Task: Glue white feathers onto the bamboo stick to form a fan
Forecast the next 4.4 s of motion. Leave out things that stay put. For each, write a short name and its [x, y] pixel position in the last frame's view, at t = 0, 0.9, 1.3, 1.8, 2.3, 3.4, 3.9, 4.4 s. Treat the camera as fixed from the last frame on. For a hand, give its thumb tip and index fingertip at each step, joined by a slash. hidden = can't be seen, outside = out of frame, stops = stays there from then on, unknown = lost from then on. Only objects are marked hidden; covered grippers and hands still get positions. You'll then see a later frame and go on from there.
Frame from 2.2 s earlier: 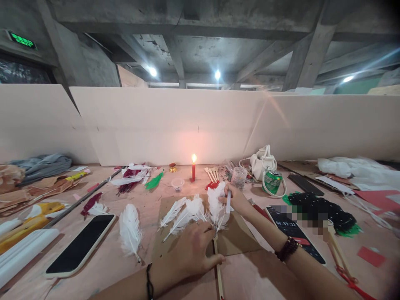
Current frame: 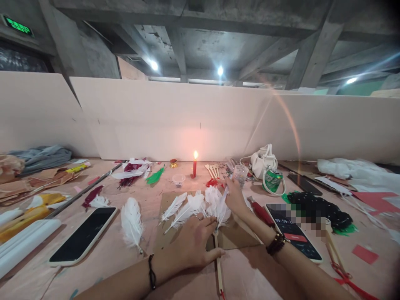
translucent glue stick: [224, 198] [225, 205] [223, 206] [221, 206] [232, 194] [225, 222] [249, 190] [230, 176]
white feather: [214, 202] [213, 201] [212, 202] [212, 202] [217, 194] hidden [205, 192] [205, 192]
white feather: [196, 205] [196, 205] [196, 205] [196, 205] [196, 205] [202, 256] [192, 239] hidden
left hand: [225, 257]/[221, 231] [227, 257]/[221, 233] [226, 256]/[220, 235] [226, 257]/[219, 240] [224, 240]/[220, 244] [216, 220]/[218, 238] [206, 206]/[208, 218] [216, 227]/[215, 238]
right hand: [219, 187]/[223, 190] [219, 196]/[225, 195] [219, 198]/[223, 196] [216, 199]/[222, 195] [219, 187]/[231, 185] [204, 213]/[216, 206] [224, 175]/[229, 188] unknown

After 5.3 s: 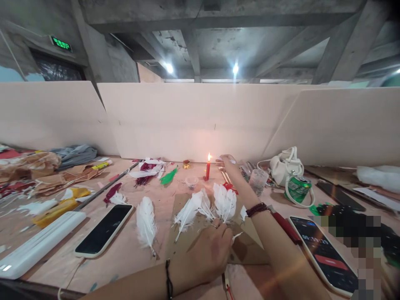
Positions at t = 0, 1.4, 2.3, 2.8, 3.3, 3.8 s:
translucent glue stick: [223, 161] [222, 159] [247, 177] [266, 216] [260, 218] [258, 220]
bamboo fan stick with feathers and red tassel: [224, 242] [224, 242] [224, 242] [224, 242] [222, 233] [224, 233]
white feather: hidden [212, 235] [205, 242] [208, 251] stops
large white feather: [146, 222] [140, 221] [167, 215] stops
left hand: [230, 242]/[230, 248] [226, 210]/[227, 216] [216, 212]/[219, 210] [220, 219]/[221, 220] [220, 219]/[220, 223] [220, 218]/[219, 224]
right hand: [219, 156]/[220, 158] [220, 153]/[222, 158] [232, 164]/[228, 174] [233, 210]/[238, 210] [229, 213]/[235, 218] [227, 214]/[232, 215]

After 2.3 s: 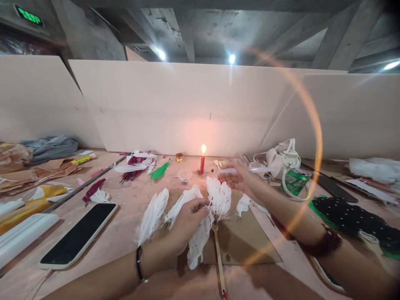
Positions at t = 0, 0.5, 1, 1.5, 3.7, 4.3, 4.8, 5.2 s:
translucent glue stick: [244, 171] [265, 215] [258, 215] [255, 218] hidden [270, 217] [238, 180] [232, 181]
white feather: [198, 242] [201, 252] [202, 250] [202, 251] [198, 244] [211, 191] [214, 185] [215, 188]
left hand: [209, 211]/[212, 207] [214, 218]/[215, 219] [214, 218]/[214, 221] [214, 217]/[213, 222] [212, 221]/[215, 217] [214, 208]/[211, 215] [223, 225]/[209, 219] [230, 260]/[220, 234]
right hand: [228, 157]/[223, 168] [229, 208]/[234, 207] [224, 211]/[231, 215] [221, 212]/[227, 213] unknown

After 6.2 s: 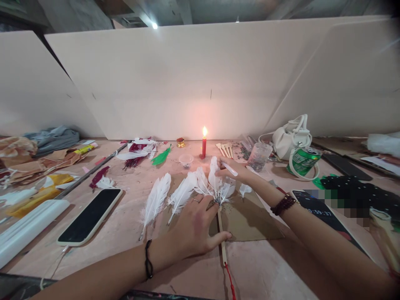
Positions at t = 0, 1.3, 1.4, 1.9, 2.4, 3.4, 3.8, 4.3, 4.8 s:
translucent glue stick: [229, 168] [225, 177] [225, 176] [224, 179] [227, 172] [231, 169] [230, 168] [233, 165] [258, 206]
left hand: [231, 237]/[221, 213] [236, 243]/[225, 207] [236, 243]/[225, 208] [234, 242]/[221, 208] [232, 241]/[220, 209] [233, 240]/[222, 208] [233, 239]/[222, 209] [234, 239]/[224, 208] [230, 237]/[225, 202]
right hand: [216, 175]/[220, 167] [216, 178]/[219, 170] [216, 178]/[219, 169] [213, 178]/[217, 172] [218, 167]/[222, 163] [217, 164]/[224, 162] [216, 164]/[223, 162] [217, 161]/[225, 159] [236, 187]/[240, 189]

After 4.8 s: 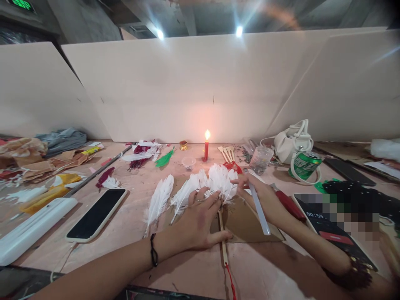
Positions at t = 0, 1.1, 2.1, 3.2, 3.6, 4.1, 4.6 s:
translucent glue stick: [259, 208] [256, 225] [242, 228] stops
left hand: [232, 238]/[227, 203] [233, 239]/[223, 203] [233, 239]/[222, 208] [234, 244]/[220, 188] stops
right hand: [238, 189]/[241, 190] [238, 193]/[235, 194] [224, 211]/[219, 206] [227, 202]/[225, 207] stops

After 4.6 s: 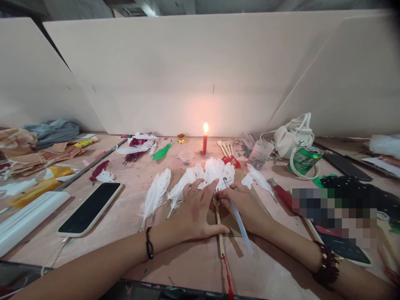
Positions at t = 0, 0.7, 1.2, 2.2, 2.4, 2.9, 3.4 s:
left hand: [229, 235]/[218, 182] [229, 235]/[217, 181] [228, 234]/[220, 183] [211, 193]/[213, 199] [208, 188]/[213, 192] [209, 195]/[212, 203] [208, 193]/[214, 191]

